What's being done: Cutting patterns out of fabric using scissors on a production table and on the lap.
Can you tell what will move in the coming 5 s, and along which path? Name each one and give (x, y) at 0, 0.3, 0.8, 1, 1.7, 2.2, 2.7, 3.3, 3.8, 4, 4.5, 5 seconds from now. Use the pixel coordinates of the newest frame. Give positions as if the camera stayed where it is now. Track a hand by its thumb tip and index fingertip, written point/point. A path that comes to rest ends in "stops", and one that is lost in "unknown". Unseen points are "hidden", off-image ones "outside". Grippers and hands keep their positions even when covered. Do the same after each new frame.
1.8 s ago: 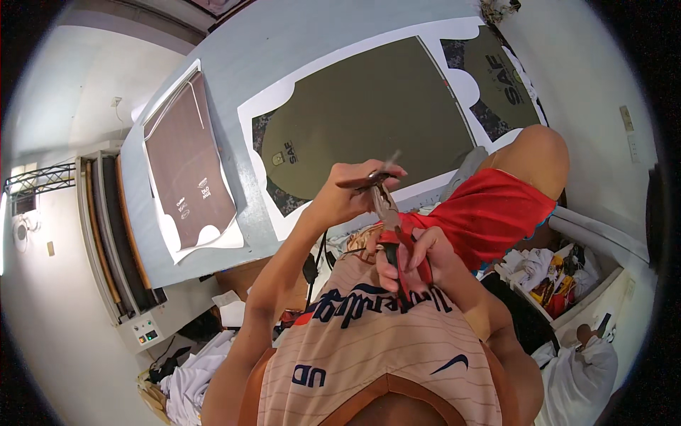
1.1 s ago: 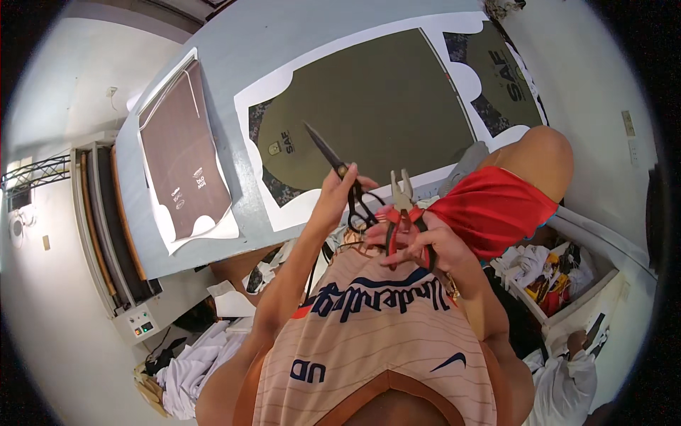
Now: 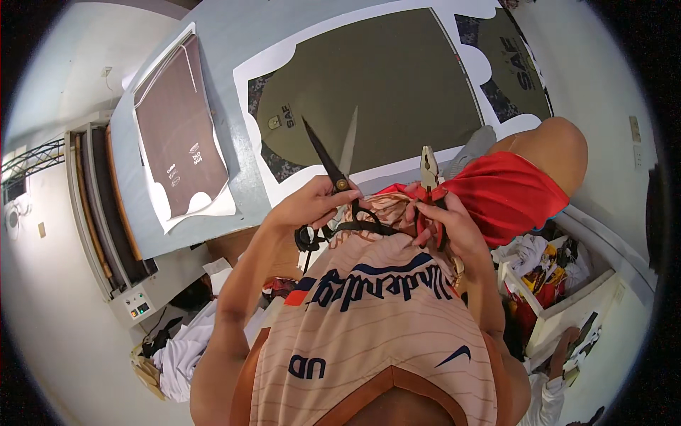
black tailor's scissors: (342, 185) (348, 152) (371, 146) (374, 155) (370, 138) (326, 135) (349, 139) (350, 148) (354, 148) (364, 151) (361, 154) (357, 171)
red-handled pliers: (429, 189) (400, 197) (391, 207) (395, 211) (396, 204) (421, 182) (422, 176) (436, 176) (438, 179) (394, 201) (380, 207) (376, 222)
left hand: (357, 194)/(360, 204) (365, 154)/(375, 154) (394, 151)/(403, 131) (398, 156)/(407, 134) (385, 137)/(390, 128) (332, 125)/(341, 128) (358, 134)/(361, 144) (356, 148)/(360, 153) (361, 152)/(363, 147) (370, 155)/(371, 148) (367, 161)/(368, 150) (364, 171)/(369, 163)
right hand: (422, 202)/(413, 188) (394, 216)/(372, 203) (391, 219)/(353, 215) (402, 228)/(364, 224) (408, 225)/(362, 216) (403, 192)/(396, 185) (399, 183)/(407, 175) (415, 171)/(425, 162) (417, 184)/(416, 171) (385, 215)/(371, 202) (397, 226)/(352, 221) (400, 238)/(346, 221)

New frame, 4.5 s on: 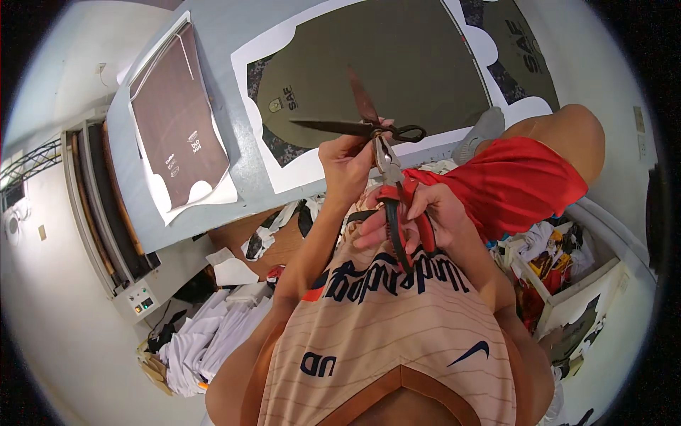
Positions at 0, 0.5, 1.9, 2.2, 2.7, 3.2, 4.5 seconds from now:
black tailor's scissors: (373, 130) (369, 148) (376, 141) (389, 139) (398, 131) (415, 126) (434, 118)
red-handled pliers: (396, 186) (392, 203) (406, 196) (423, 199) (431, 185) (451, 174) (534, 180)
left hand: (379, 137)/(381, 126) (376, 148)/(382, 139) (379, 144)/(383, 129) (392, 139)/(396, 127) (395, 139)/(402, 123) (413, 137)/(422, 124) (443, 127)/(443, 114)
right hand: (415, 207)/(366, 201) (418, 220)/(360, 202) (409, 176)/(377, 186) (422, 177)/(397, 185) (458, 169)/(391, 170) (474, 172)/(441, 173) (557, 189)/(520, 164)

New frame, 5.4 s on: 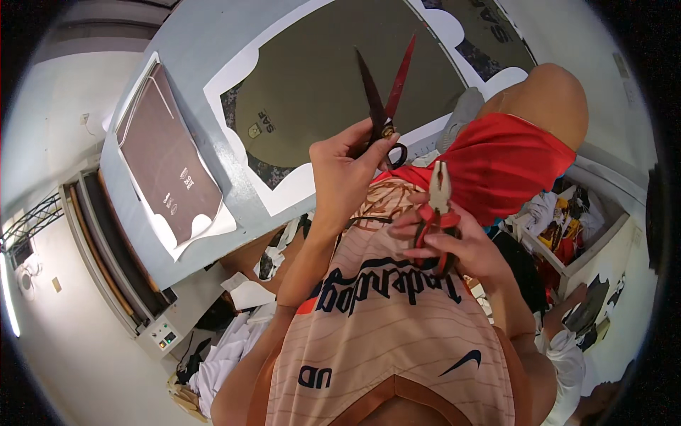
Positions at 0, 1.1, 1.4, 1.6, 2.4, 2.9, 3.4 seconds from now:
black tailor's scissors: (386, 129) (394, 148) (391, 153) (388, 155) (385, 155) (387, 160) (348, 139)
red-handled pliers: (438, 213) (416, 194) (413, 197) (411, 200) (408, 202) (411, 206) (418, 177)
left hand: (388, 139)/(386, 125) (383, 157)/(392, 134) (379, 163)/(387, 140) (379, 168)/(384, 145) (375, 168)/(383, 145) (377, 172)/(384, 151) (353, 140)/(359, 133)
right hand: (428, 237)/(412, 199) (411, 223)/(400, 175) (408, 220)/(396, 173) (411, 225)/(389, 191) (418, 226)/(390, 208) (436, 224)/(402, 214) (390, 184)/(396, 179)

